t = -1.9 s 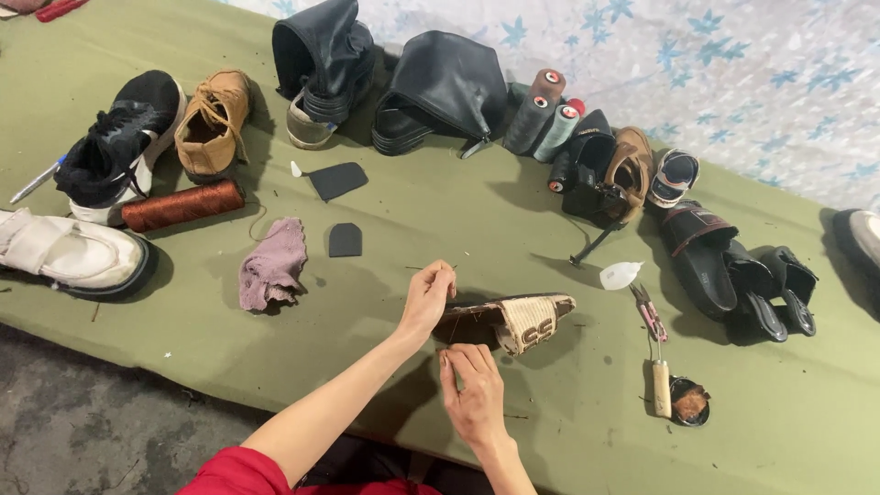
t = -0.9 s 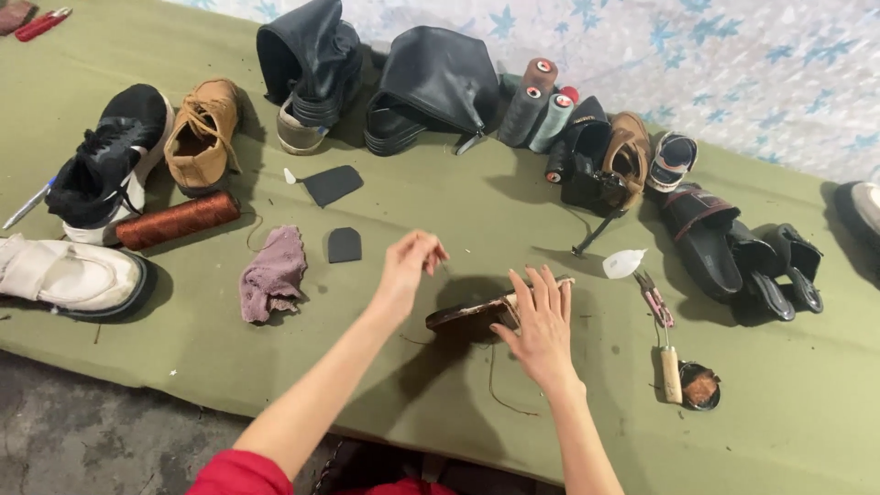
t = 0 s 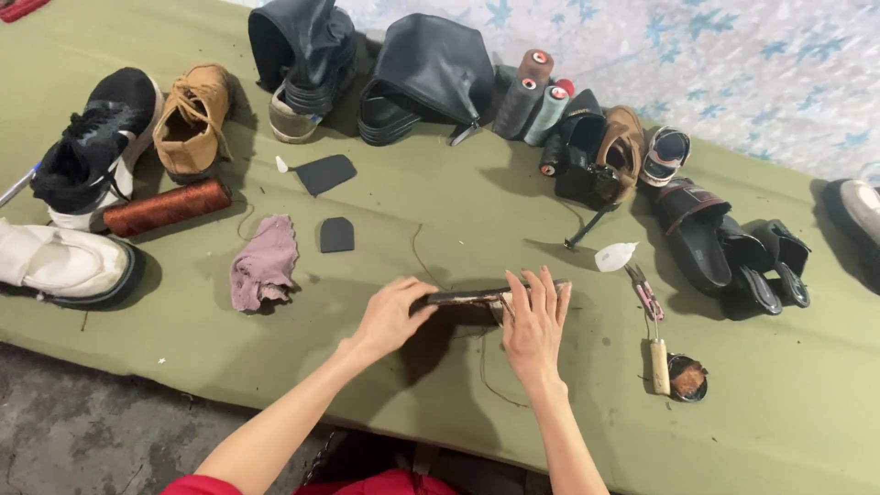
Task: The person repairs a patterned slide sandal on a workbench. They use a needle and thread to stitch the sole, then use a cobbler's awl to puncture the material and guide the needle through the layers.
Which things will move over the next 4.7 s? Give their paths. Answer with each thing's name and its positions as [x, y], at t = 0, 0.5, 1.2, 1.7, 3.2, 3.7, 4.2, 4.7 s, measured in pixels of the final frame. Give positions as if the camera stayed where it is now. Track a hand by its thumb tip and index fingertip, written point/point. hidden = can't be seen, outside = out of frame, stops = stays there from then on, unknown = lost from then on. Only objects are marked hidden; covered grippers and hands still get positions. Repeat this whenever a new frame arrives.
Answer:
beige patterned slide sandal: [484, 301] [487, 305] [493, 300] [491, 298] [506, 313] [510, 310] [503, 307] [499, 296]
wooden-handled cobbler's awl: [659, 360] [659, 360] [659, 360] [659, 360] [659, 360] [658, 354] [665, 351] [526, 326]
brown stitching thread: [417, 250] [434, 269] [437, 274] [452, 277] [437, 241] stops
left hand: [432, 308]/[437, 295] [416, 260]/[437, 258] [438, 255]/[439, 278] [446, 279]/[447, 281] [443, 295]/[449, 287] [443, 296]/[451, 284] [442, 288]/[446, 278] [441, 284]/[446, 274]
right hand: [508, 311]/[510, 275] [508, 314]/[503, 287] [506, 316]/[503, 288] [507, 316]/[503, 284] [587, 316]/[600, 290] [657, 351]/[669, 362] [657, 358]/[668, 354] [513, 329]/[528, 302]

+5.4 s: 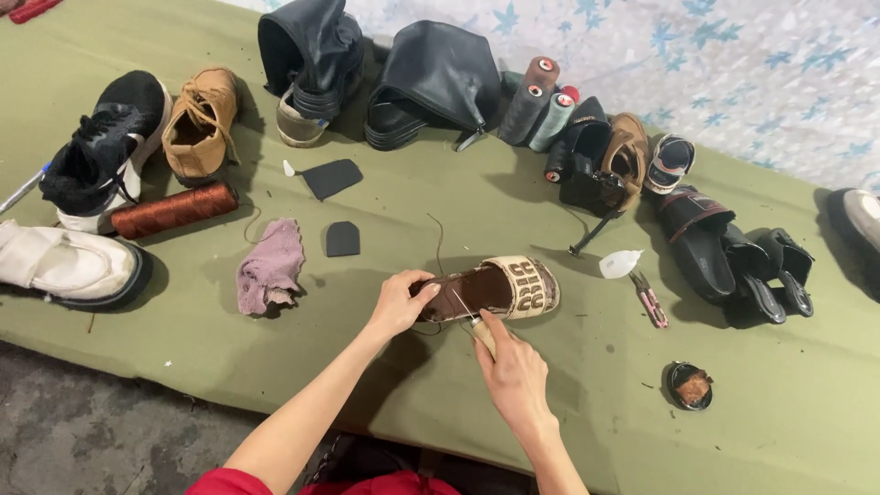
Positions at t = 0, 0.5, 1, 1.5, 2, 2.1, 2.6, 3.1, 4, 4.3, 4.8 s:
beige patterned slide sandal: [491, 290] [487, 291] [491, 294] [497, 295] [502, 300] [504, 302] [503, 302] [506, 306] [507, 307] [506, 307] [501, 302]
wooden-handled cobbler's awl: [481, 331] [472, 317] [473, 316] [474, 321] [477, 326] [478, 329] [478, 333] [477, 336] [479, 335] [468, 333] [475, 331]
left hand: [436, 285]/[435, 281] [437, 285]/[439, 285] [439, 289]/[438, 283] [447, 294]/[448, 285] [439, 298]/[447, 287] [439, 298]/[446, 289] [440, 298]/[458, 286] [439, 300]/[461, 289] [440, 299]/[464, 291] [440, 300]/[463, 287] [439, 304]/[440, 279]
right hand: [480, 341]/[483, 314] [471, 324]/[475, 300] [473, 328]/[478, 301] [472, 333]/[484, 310] [478, 338]/[486, 319] [478, 340]/[485, 320] [478, 344]/[482, 324] [478, 337]/[471, 354] [482, 326]/[462, 331] [466, 342]/[473, 332] [473, 335]/[484, 335]

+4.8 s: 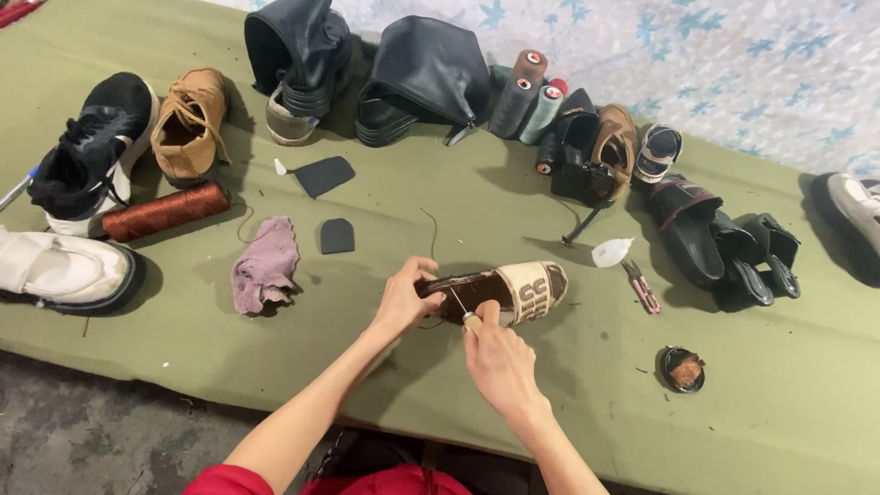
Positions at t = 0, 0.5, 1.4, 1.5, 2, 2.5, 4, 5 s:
wooden-handled cobbler's awl: [472, 322] [466, 298] [452, 286] [447, 285] [454, 286] [464, 291] [455, 338] [459, 328]
left hand: [435, 298]/[435, 273] [437, 295]/[435, 284] [457, 327]/[434, 291] [455, 326]/[434, 291] [458, 314]/[438, 292] [460, 322]/[441, 287] [441, 289]/[445, 279] [425, 283]/[442, 284]
right hand: [470, 326]/[480, 325] [468, 307]/[476, 301] [464, 292]/[468, 302] [457, 291]/[461, 304] [469, 288]/[476, 298] [467, 290]/[483, 301] [453, 344]/[455, 326] [459, 330]/[440, 321]

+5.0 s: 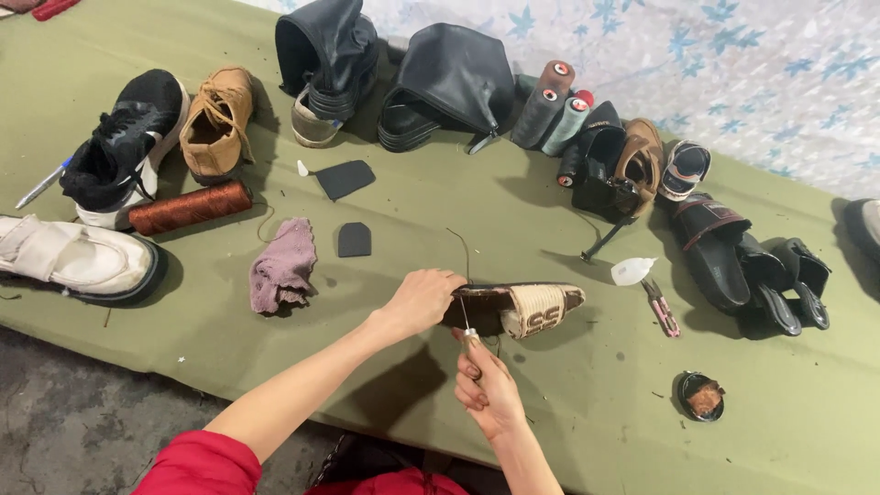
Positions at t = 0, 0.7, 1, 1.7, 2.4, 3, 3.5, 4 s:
right hand: [473, 343]/[454, 332] [474, 341]/[457, 333] [468, 346]/[470, 330] [479, 335]/[461, 332] [473, 334]/[455, 331] stops

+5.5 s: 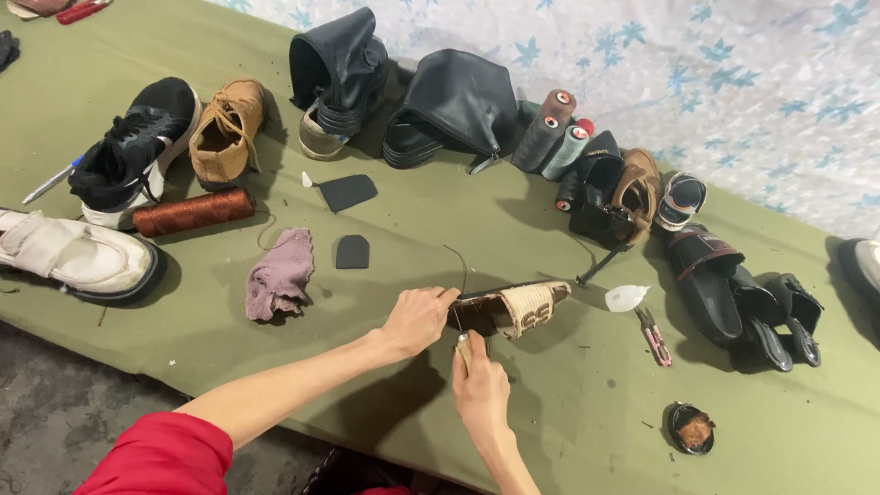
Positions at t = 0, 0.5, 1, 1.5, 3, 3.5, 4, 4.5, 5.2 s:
beige patterned slide sandal: [505, 308] [515, 326] [507, 302] [494, 312] [483, 271] stops
wooden-handled cobbler's awl: [465, 348] [475, 352] [471, 359] [466, 354] [447, 265] [446, 267] [445, 272] [452, 280] [452, 286]
left hand: [435, 308]/[447, 304] [464, 303]/[480, 283] [449, 325]/[455, 322] [442, 308]/[436, 299] [424, 267]/[426, 268] [424, 255]/[412, 285] [425, 254]/[414, 281] stops
right hand: [461, 353]/[469, 336] [467, 352]/[463, 353] [463, 365]/[478, 346] [456, 356]/[466, 337] [445, 273]/[456, 269] [444, 276]/[457, 273] [451, 283]/[458, 288] [451, 274]/[458, 288] [449, 282]/[455, 292]

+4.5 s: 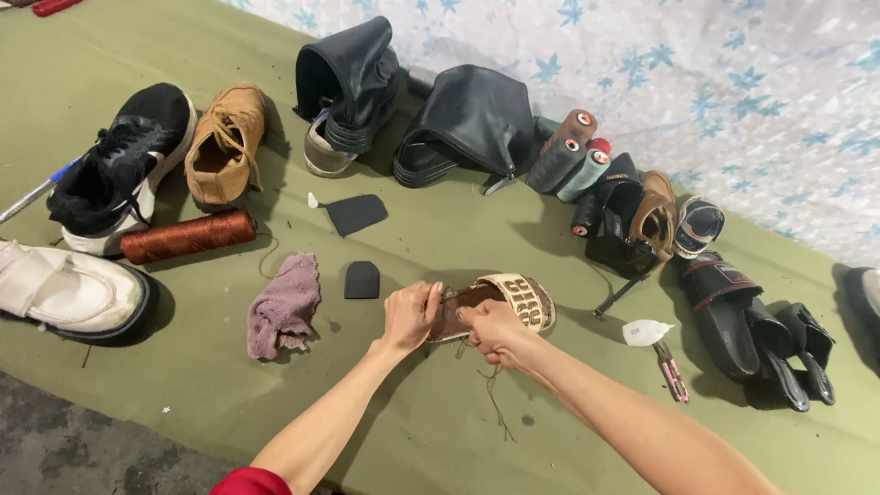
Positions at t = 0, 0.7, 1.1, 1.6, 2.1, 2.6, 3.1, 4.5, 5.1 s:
beige patterned slide sandal: [490, 304] [492, 304] [489, 302] [490, 304] [490, 324] [509, 347] [522, 355] [550, 398] [521, 350]
wooden-handled cobbler's awl: [463, 313] [464, 320] [461, 322] [458, 344] [449, 340] [461, 377] [470, 392] [478, 407] [477, 379]
brown stitching thread: [491, 392] [491, 392] [491, 392] [480, 357] [472, 328] [464, 304] [494, 399] hidden hidden
left hand: [439, 287]/[426, 310] [441, 284]/[426, 307] [439, 283]/[427, 307] [432, 279]/[421, 305] [432, 281]/[414, 309] [450, 304]/[446, 323] [464, 344]/[476, 350] [484, 389]/[485, 391] [456, 312]/[458, 327]
right hand: [463, 307]/[470, 321] [462, 316]/[467, 326] [464, 316]/[467, 326] [450, 346]/[457, 346] [441, 354]/[448, 343] [451, 385]/[456, 373] [459, 396]/[474, 380] [489, 391]/[477, 398] [469, 391]/[475, 362]

